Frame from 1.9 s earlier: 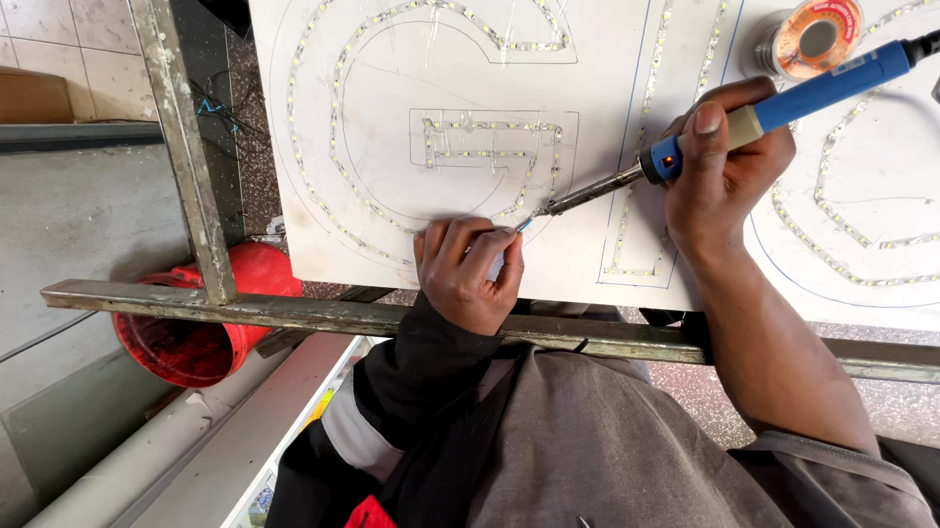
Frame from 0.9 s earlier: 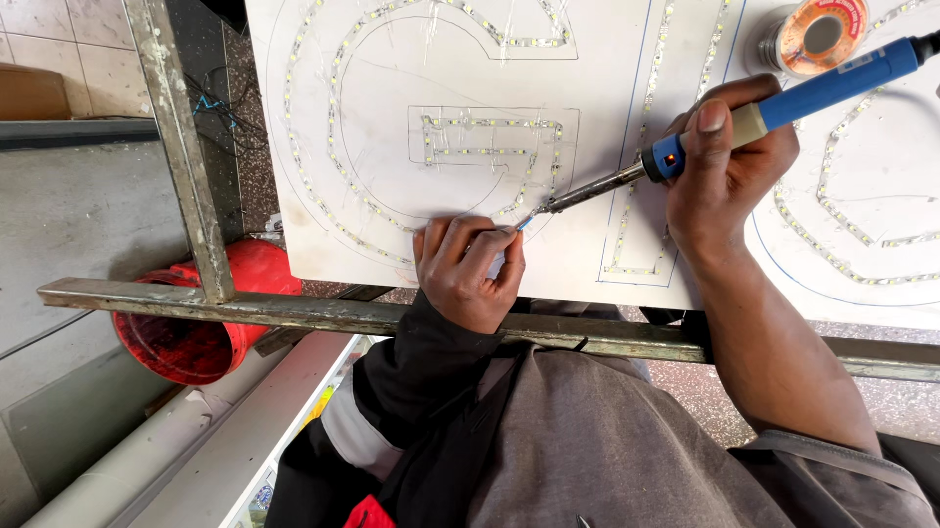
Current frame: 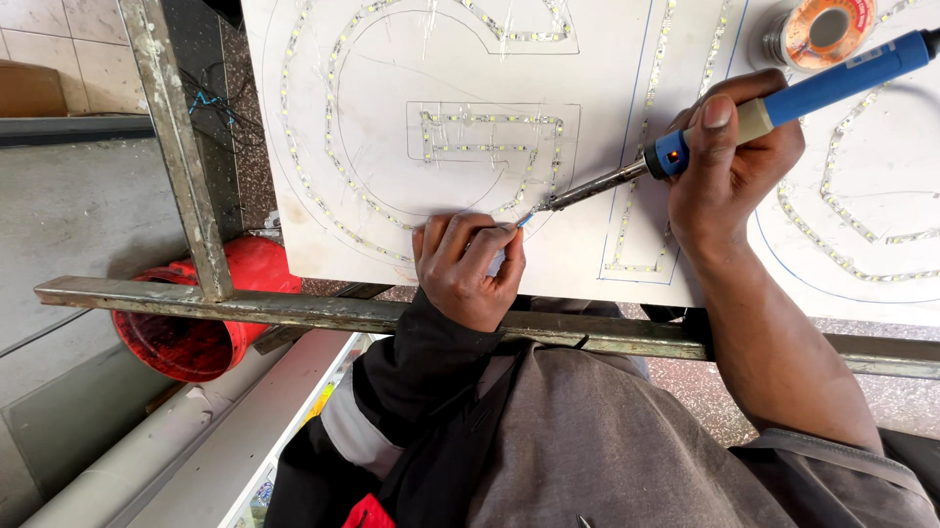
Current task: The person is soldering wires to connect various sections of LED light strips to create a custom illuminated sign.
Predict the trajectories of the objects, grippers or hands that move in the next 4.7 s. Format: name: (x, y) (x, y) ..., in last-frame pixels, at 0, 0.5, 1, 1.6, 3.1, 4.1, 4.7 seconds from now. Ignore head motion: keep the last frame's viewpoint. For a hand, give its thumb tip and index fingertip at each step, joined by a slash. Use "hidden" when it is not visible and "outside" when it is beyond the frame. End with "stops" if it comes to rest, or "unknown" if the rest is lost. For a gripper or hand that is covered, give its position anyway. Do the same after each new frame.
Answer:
blue soldering iron: (673, 153) (743, 163) (711, 161) (686, 164) stops
right hand: (722, 97)/(704, 129) (805, 114)/(757, 130) (782, 131)/(715, 147) (753, 124)/(696, 152) (742, 124)/(691, 160) stops

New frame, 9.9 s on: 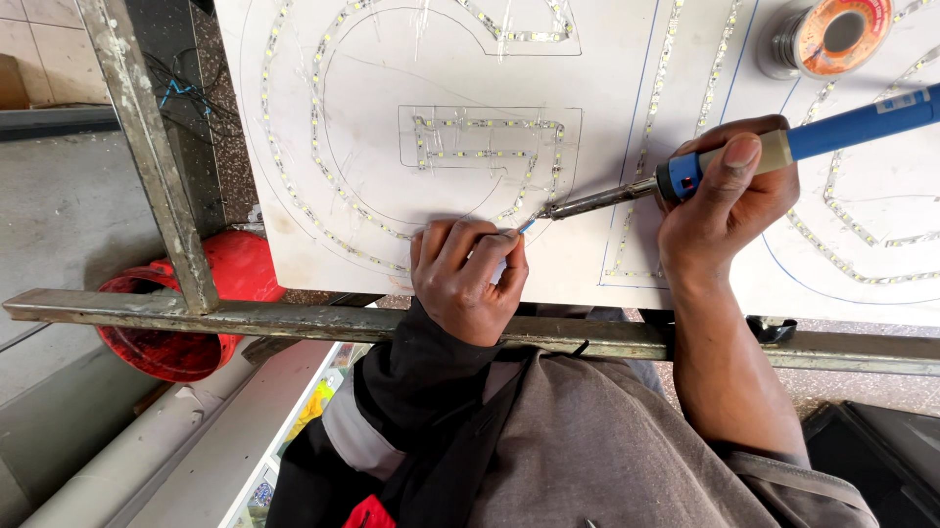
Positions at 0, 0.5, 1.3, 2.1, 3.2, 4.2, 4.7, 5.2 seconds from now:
blue soldering iron: (683, 176) (685, 174) (690, 174) (722, 180) (777, 191) (860, 202) outside outside
blue and brown wire pair: (505, 255) (507, 254) (507, 254) (506, 243) (490, 268) (618, 233) stops
left hand: (509, 229)/(512, 246) (510, 228)/(512, 247) (509, 231)/(509, 250) (513, 241)/(504, 256) (432, 305)/(426, 311) outside outside outside
right hand: (755, 144)/(684, 166) (758, 141)/(688, 168) (760, 141)/(693, 164) (808, 152)/(735, 166) (879, 165)/(784, 172) (891, 219)/(865, 233) outside outside

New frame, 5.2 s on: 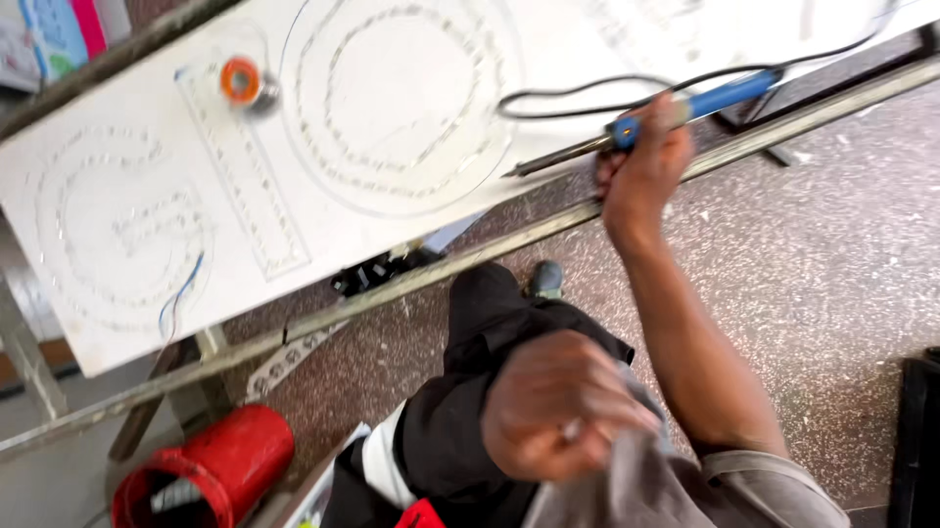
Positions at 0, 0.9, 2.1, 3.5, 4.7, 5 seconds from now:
blue soldering iron: (627, 132) (795, 20) outside outside outside outside
left hand: (606, 445)/(652, 420) (592, 116)/(595, 112) outside outside outside outside
right hand: (665, 98)/(632, 128) outside/(786, 17) outside outside outside outside

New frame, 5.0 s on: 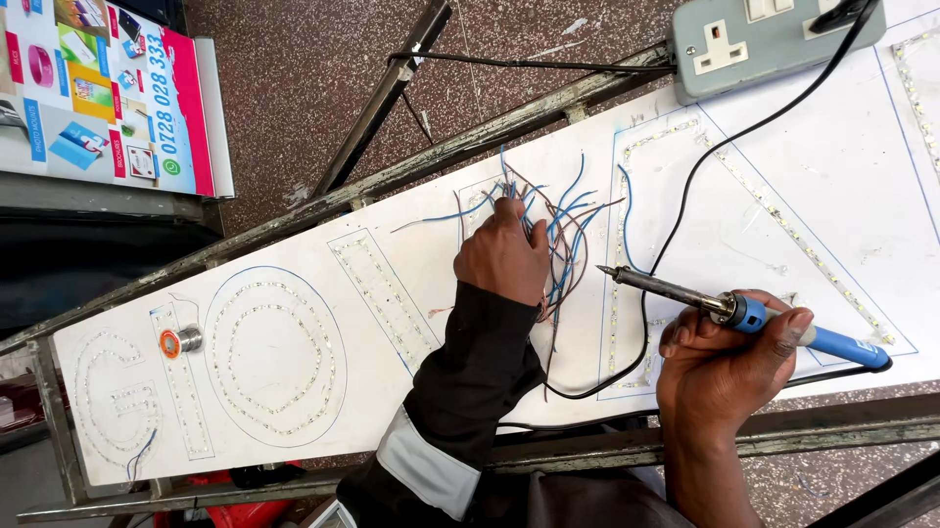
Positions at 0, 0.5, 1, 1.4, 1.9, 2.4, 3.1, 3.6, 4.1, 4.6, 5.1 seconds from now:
blue soldering iron: (748, 315) (742, 311) (737, 308) (741, 317) (595, 385) (342, 437) (212, 404) (212, 359) (196, 374) (210, 368) (200, 368)
blue and brown wire pair: hidden (513, 228) (426, 290) (397, 323) (320, 439) outside outside (153, 505) (160, 456) (170, 437) (176, 432)
left hand: (538, 225)/(518, 216) (532, 233)/(523, 235) (448, 268)/(453, 260) (412, 307)/(417, 300) (331, 422)/(342, 413) (185, 503)/(207, 485) (173, 525)/(184, 521) (157, 492)/(158, 500) (160, 453)/(162, 452) (178, 424)/(168, 427) (181, 422)/(175, 423)
right hand: (808, 316)/(734, 308) (803, 311)/(731, 307) (794, 308)/(722, 308) (798, 319)/(728, 318) (627, 400)/(597, 375) (332, 452)/(356, 428) (187, 396)/(224, 393) (197, 339)/(212, 355) (166, 364)/(214, 361) (189, 356)/(224, 356) (171, 359)/(220, 356)

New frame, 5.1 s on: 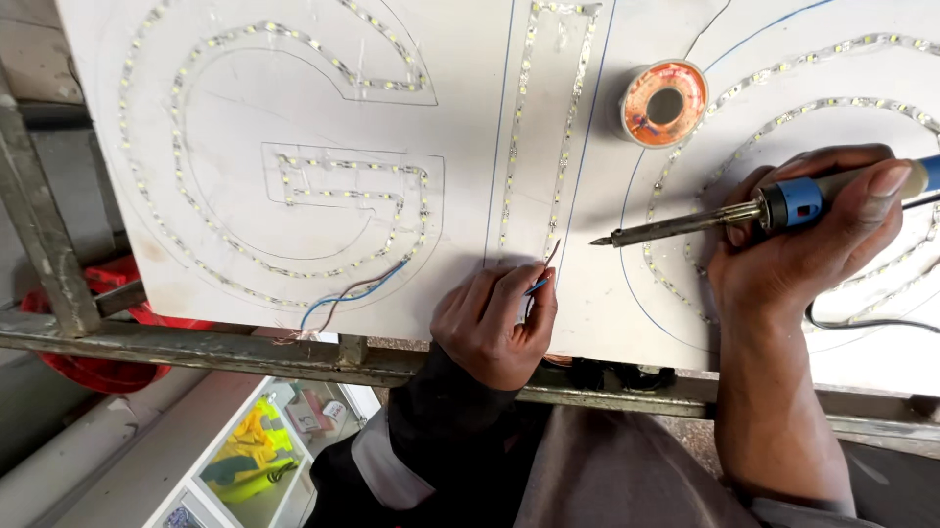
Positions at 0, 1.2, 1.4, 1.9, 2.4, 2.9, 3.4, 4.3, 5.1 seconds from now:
blue soldering iron: (795, 202) (786, 192) (788, 180) (732, 138) (729, 114) (716, 125) (709, 128) (682, 121) (676, 123)
left hand: (544, 267)/(539, 268) (548, 260)/(539, 282) (548, 260)/(539, 279) (543, 260)/(530, 290) (546, 260)/(540, 276) (545, 259)/(536, 279) (545, 257)/(537, 268) (540, 261)/(537, 280) (540, 253)/(534, 268)
right hand: (899, 179)/(803, 185) (872, 163)/(799, 179) (863, 137)/(799, 164) (792, 84)/(733, 117) (799, 58)/(743, 90) (794, 57)/(740, 96) (783, 60)/(729, 105) (738, 60)/(675, 99) (742, 58)/(678, 89)

